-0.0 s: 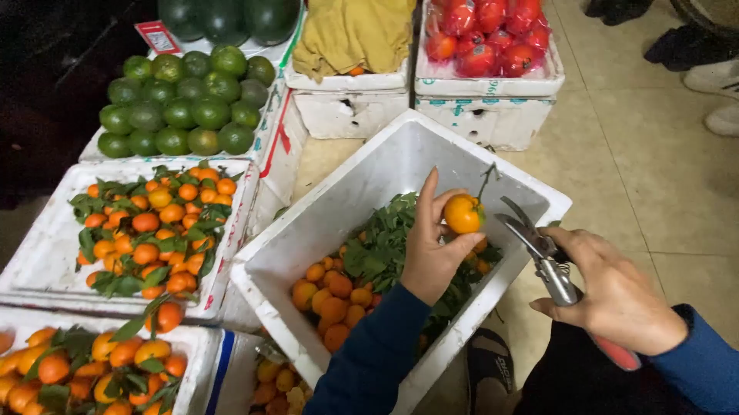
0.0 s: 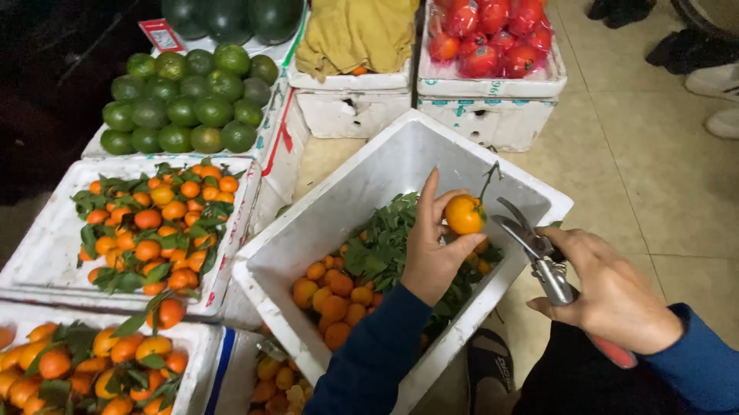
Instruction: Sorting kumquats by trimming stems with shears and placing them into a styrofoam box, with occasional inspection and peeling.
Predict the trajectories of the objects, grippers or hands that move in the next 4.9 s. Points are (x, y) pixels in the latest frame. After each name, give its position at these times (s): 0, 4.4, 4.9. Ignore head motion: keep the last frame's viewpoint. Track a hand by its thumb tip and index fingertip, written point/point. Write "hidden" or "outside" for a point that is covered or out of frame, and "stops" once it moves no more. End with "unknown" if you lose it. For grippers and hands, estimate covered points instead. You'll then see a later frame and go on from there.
red-handled pruning shears: (551, 274) hidden (641, 255)
left hand: (483, 235)/(436, 170) (485, 243)/(473, 245) (452, 204)/(445, 205)

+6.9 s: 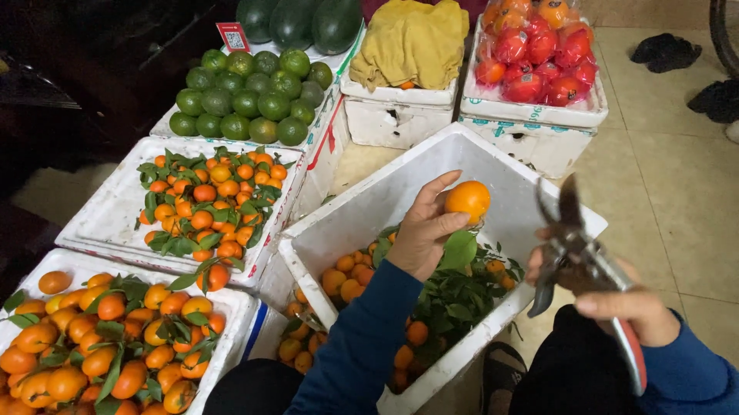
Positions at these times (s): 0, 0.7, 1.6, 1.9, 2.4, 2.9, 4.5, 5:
red-handled pruning shears: (581, 259) (555, 260) (553, 262) (533, 277) (497, 266) (501, 277) hidden hidden
orange kumquat with a leaf: (468, 202) (464, 211) (441, 207) (433, 219) (443, 228) (449, 239) outside outside
left hand: (464, 214)/(458, 175) (459, 222)/(448, 176) (458, 224)/(433, 175) (416, 202)/(433, 209) (427, 213)/(444, 207) (435, 220)/(454, 222) outside outside
right hand: (573, 304)/(534, 238) (548, 301)/(520, 242) (544, 293)/(522, 241) (510, 306)/(517, 238) (501, 302)/(502, 244) (499, 305)/(501, 255) unknown

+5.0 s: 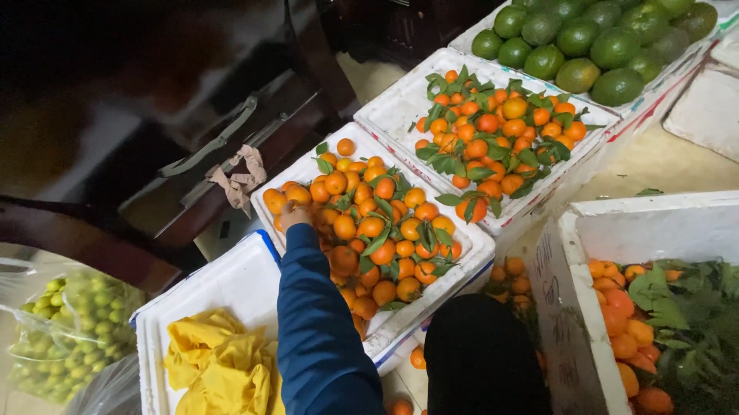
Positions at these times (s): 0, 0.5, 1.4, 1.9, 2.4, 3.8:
left hand: (299, 202)/(293, 199) (328, 182)/(325, 171) outside outside outside outside

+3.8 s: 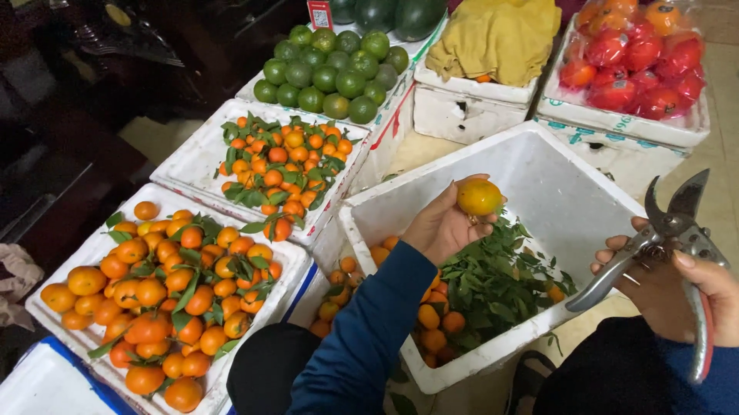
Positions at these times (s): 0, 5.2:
red-handled pruning shears: (667, 244) (674, 210)
left hand: (455, 184)/(485, 179) (354, 321)/(349, 329)
right hand: (677, 254)/(633, 224) (659, 227)/(673, 181)

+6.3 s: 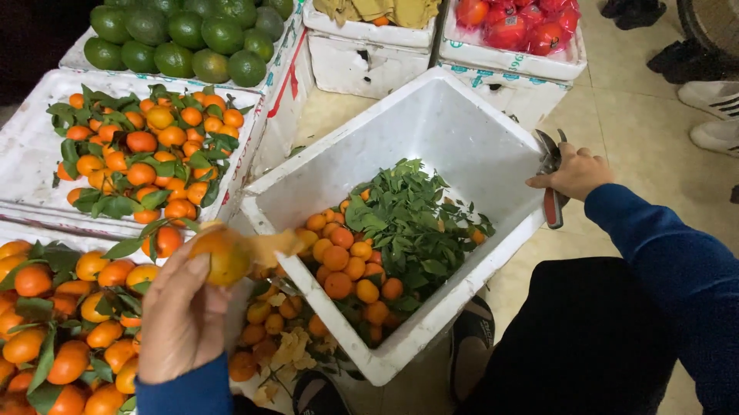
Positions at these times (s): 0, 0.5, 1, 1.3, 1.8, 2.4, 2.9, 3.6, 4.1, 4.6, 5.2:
greenish-yellow kumquat: (219, 256) (334, 219) (371, 208) (370, 205) (381, 203) (378, 200) (369, 199) (377, 194) (395, 198) (391, 199) (389, 200)
piece of orange peel: (275, 246) (378, 222) (402, 221) (398, 194) (411, 206) (405, 206) (395, 216) (436, 166) (420, 170) (395, 189) (390, 185)
left hand: (207, 259)/(223, 231) (318, 217)/(343, 192) (357, 198)/(369, 184) (357, 199)/(367, 179) (362, 201)/(375, 185) (363, 198)/(371, 182) (364, 195)/(367, 185) (355, 199)/(366, 177) (375, 201)/(388, 185) (377, 198)/(377, 187) (382, 201)/(380, 190)
right hand: (525, 181)/(559, 151) (480, 152)/(473, 132) (403, 202)/(393, 192) (414, 189)/(407, 181) (404, 211)/(382, 183) (407, 220)/(385, 190) (407, 227)/(383, 208) (447, 174)/(437, 147) (423, 166)/(431, 159) (409, 188)/(401, 175) (410, 202)/(405, 184)

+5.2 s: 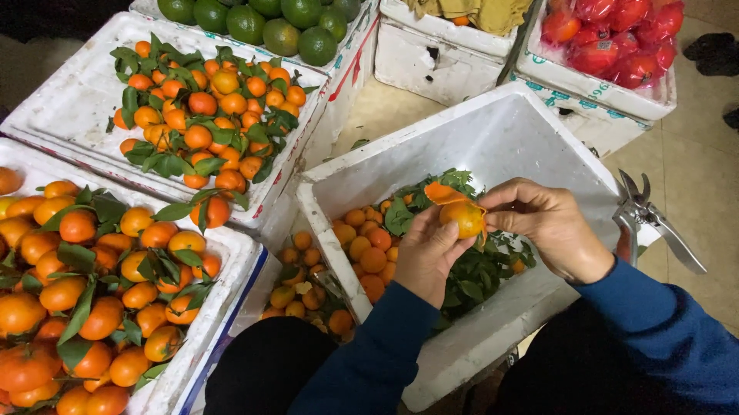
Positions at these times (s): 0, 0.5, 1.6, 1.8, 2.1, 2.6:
greenish-yellow kumquat: (461, 219) (452, 221) (452, 219) (456, 220) (462, 220) (433, 251)
piece of orange peel: (464, 203) (448, 207) (452, 195) (454, 194) (490, 199) (489, 186)
left hand: (455, 220)/(449, 205) (451, 216)/(446, 210) (437, 212)/(447, 214) (438, 213)/(446, 218) (431, 213)/(455, 219) (405, 224)/(457, 226)
right hand: (483, 225)/(482, 205) (457, 234)/(455, 209) (455, 223)/(463, 216) (456, 211)/(462, 208) (484, 183)/(490, 181) (500, 171)/(502, 167)

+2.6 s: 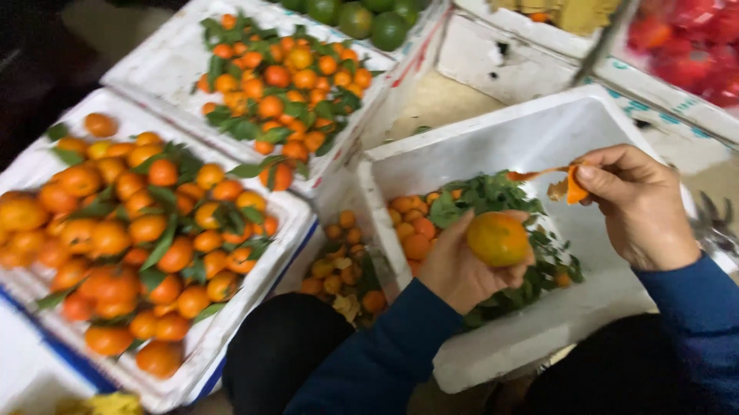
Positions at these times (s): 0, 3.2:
greenish-yellow kumquat: (498, 240) (106, 192)
left hand: (472, 210)/(526, 219) (63, 180)/(102, 171)

